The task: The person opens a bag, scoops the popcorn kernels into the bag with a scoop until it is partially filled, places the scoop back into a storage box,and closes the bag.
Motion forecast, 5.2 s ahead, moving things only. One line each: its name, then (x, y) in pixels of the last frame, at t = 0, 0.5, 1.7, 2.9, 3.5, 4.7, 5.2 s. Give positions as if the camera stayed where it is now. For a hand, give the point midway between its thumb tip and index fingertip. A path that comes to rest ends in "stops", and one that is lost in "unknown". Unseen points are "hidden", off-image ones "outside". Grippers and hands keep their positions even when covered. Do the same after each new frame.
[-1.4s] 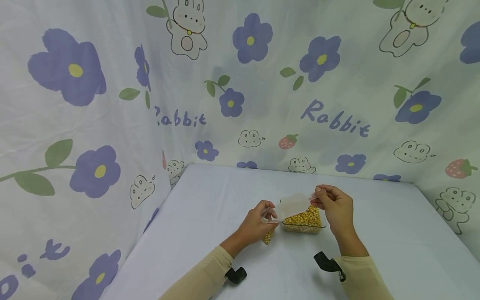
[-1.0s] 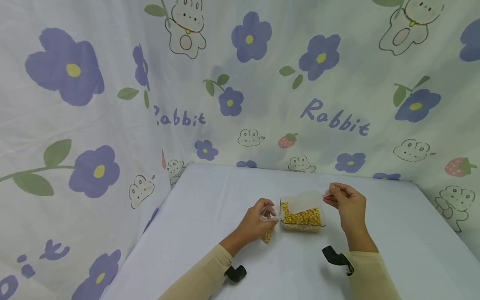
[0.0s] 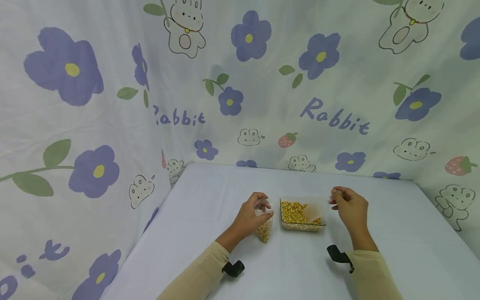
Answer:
translucent plastic scoop: (315, 209) (310, 212) (308, 209) (306, 203) (300, 203) (294, 206) (293, 205)
left hand: (264, 207) (264, 207) (265, 208) (269, 212) stops
right hand: (327, 190) (323, 197) (323, 200) (323, 190) (316, 189) (310, 188) (310, 188)

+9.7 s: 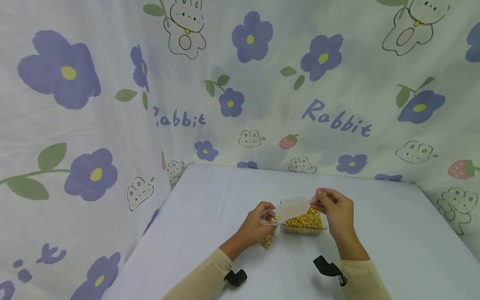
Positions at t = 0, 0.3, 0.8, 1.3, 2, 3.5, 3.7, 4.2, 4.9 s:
translucent plastic scoop: (293, 208) (296, 206) (309, 202) (303, 202) (304, 209) (307, 212) (308, 211) (307, 208) (303, 207)
right hand: (310, 192) (316, 189) (328, 189) (315, 194) (316, 197) (321, 201) (322, 200) (323, 198) (320, 192)

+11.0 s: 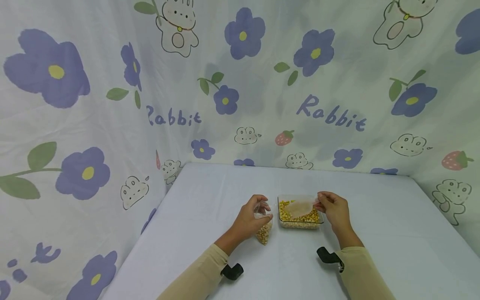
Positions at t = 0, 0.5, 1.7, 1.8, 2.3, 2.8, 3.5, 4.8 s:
translucent plastic scoop: (300, 208) (300, 209) (302, 206) (302, 204) (304, 202) (303, 199) (295, 200) (291, 202)
right hand: (312, 195) (312, 198) (318, 198) (319, 198) (320, 194) (319, 187) (312, 185) (308, 184)

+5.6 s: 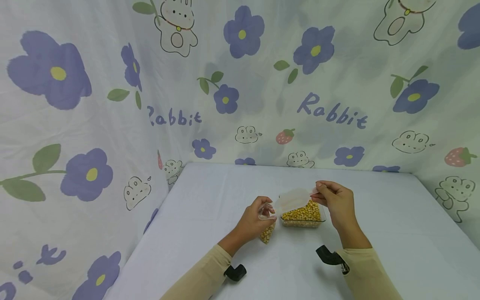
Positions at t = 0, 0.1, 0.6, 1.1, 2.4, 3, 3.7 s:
translucent plastic scoop: (293, 200) (295, 200) (306, 200) (314, 208) (309, 208) (304, 208) (306, 204)
right hand: (311, 183) (313, 182) (321, 184) (329, 185) (321, 194) (317, 195) (322, 195)

